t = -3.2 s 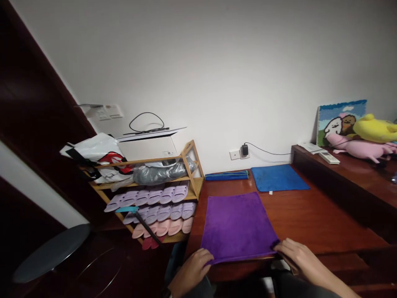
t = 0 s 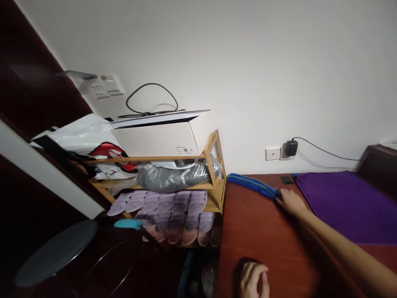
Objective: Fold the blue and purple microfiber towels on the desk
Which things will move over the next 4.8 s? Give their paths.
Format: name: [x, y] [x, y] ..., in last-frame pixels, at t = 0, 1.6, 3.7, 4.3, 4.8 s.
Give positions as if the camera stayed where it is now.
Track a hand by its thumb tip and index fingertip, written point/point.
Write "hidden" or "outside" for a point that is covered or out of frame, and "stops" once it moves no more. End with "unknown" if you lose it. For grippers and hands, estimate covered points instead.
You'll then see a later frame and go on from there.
blue towel with green trim: [254, 185] outside [333, 274] [319, 266] [320, 265]
left hand: [262, 275]/[270, 272] [211, 240]/[208, 245] [243, 245]/[242, 245] [239, 200]/[237, 202] [237, 202]/[238, 197]
right hand: [278, 198]/[280, 196] outside outside [373, 207]/[370, 206] [368, 203]/[359, 194]

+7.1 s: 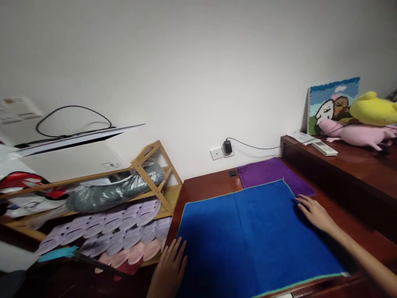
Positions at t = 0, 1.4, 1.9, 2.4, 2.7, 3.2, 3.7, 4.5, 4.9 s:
blue towel with green trim: [247, 236] [223, 250] [216, 250] [205, 259] [208, 273] outside [221, 286] [221, 258] [221, 258]
left hand: [185, 256]/[188, 241] outside/[181, 289] unknown
right hand: [298, 204]/[292, 199] [205, 188]/[202, 188] [189, 211]/[187, 212] [186, 203]/[187, 203] [210, 199]/[214, 196] [281, 200]/[278, 196] unknown

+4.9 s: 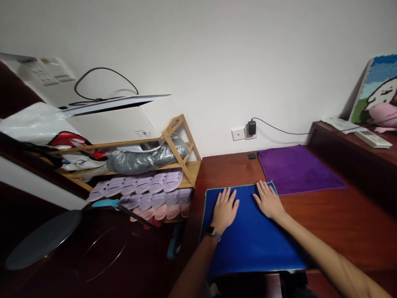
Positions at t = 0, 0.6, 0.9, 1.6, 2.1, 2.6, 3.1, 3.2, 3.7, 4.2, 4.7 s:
blue towel with green trim: [249, 228] [249, 228] [236, 230] [236, 225] [236, 220] [243, 224] stops
left hand: [235, 202]/[234, 191] [215, 203]/[213, 193] [204, 209]/[202, 201] [219, 236]/[216, 228] [215, 233]/[218, 217] [222, 234]/[221, 218] [248, 194]/[247, 185] [246, 192]/[244, 183] [225, 190]/[221, 182] [243, 192]/[241, 183] [237, 202]/[235, 189]
right hand: [256, 195]/[260, 184] [258, 198]/[263, 187] [249, 202]/[250, 189] [252, 209]/[255, 195] [251, 211]/[253, 196] [267, 248]/[263, 221] [249, 190]/[252, 180] [250, 190]/[253, 180] [250, 189]/[253, 179] [246, 191]/[249, 182] [250, 204]/[251, 192]

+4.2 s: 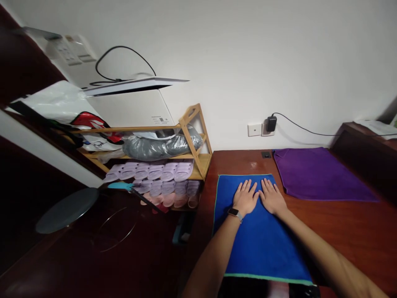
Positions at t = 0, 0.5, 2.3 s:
left hand: [255, 191]/[254, 181] [249, 201]/[247, 188] [217, 276]/[225, 270]
right hand: [259, 191]/[261, 181] [263, 205]/[264, 192] outside/[305, 287]

